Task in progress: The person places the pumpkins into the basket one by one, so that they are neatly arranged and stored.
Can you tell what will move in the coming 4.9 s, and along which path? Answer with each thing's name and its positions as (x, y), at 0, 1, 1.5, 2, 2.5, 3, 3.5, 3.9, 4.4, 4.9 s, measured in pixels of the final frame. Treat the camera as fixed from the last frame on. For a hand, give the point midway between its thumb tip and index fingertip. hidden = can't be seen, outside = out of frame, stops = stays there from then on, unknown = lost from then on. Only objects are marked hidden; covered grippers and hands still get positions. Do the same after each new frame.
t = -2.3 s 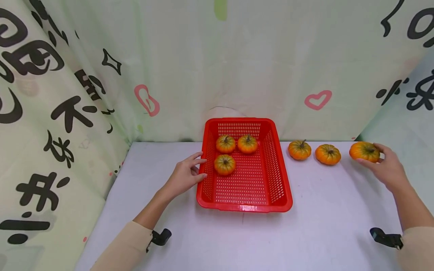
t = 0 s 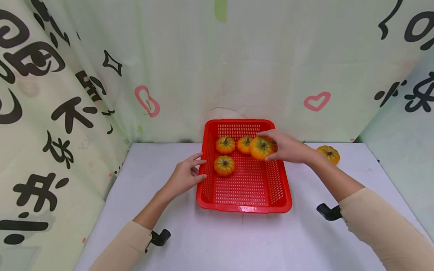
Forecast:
small orange pumpkin: (262, 148) (247, 164) stops
right hand: (266, 148) (252, 163) (251, 165) unknown

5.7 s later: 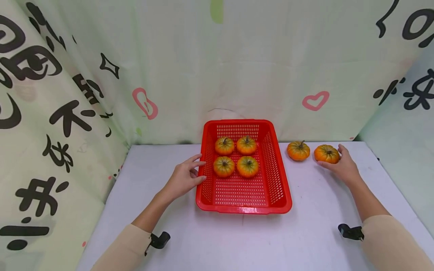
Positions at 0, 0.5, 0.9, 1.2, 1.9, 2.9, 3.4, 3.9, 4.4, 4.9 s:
small orange pumpkin: (327, 154) (326, 155) (329, 155) (329, 153) (320, 150) (269, 164) (246, 173) (235, 182) (229, 190) (226, 193)
right hand: (333, 152) (332, 152) (334, 153) (333, 151) (323, 150) (275, 164) (251, 173) (239, 181) (234, 189) (231, 191)

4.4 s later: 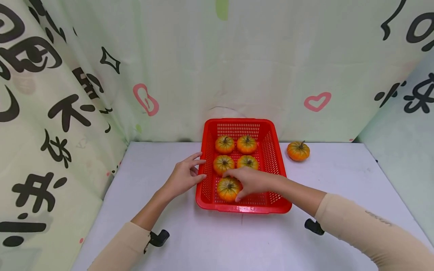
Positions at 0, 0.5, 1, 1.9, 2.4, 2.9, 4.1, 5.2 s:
right hand: (233, 188) (231, 190) (230, 191) (234, 186) (248, 174) (278, 155) (306, 146) (304, 149)

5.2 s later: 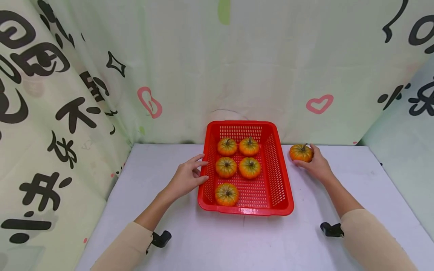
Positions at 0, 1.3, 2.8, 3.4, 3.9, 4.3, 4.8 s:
small orange pumpkin with stem: (301, 154) (308, 154) (264, 176) (255, 192) (253, 193) stops
right hand: (307, 152) (313, 153) (268, 175) (259, 191) (257, 193) stops

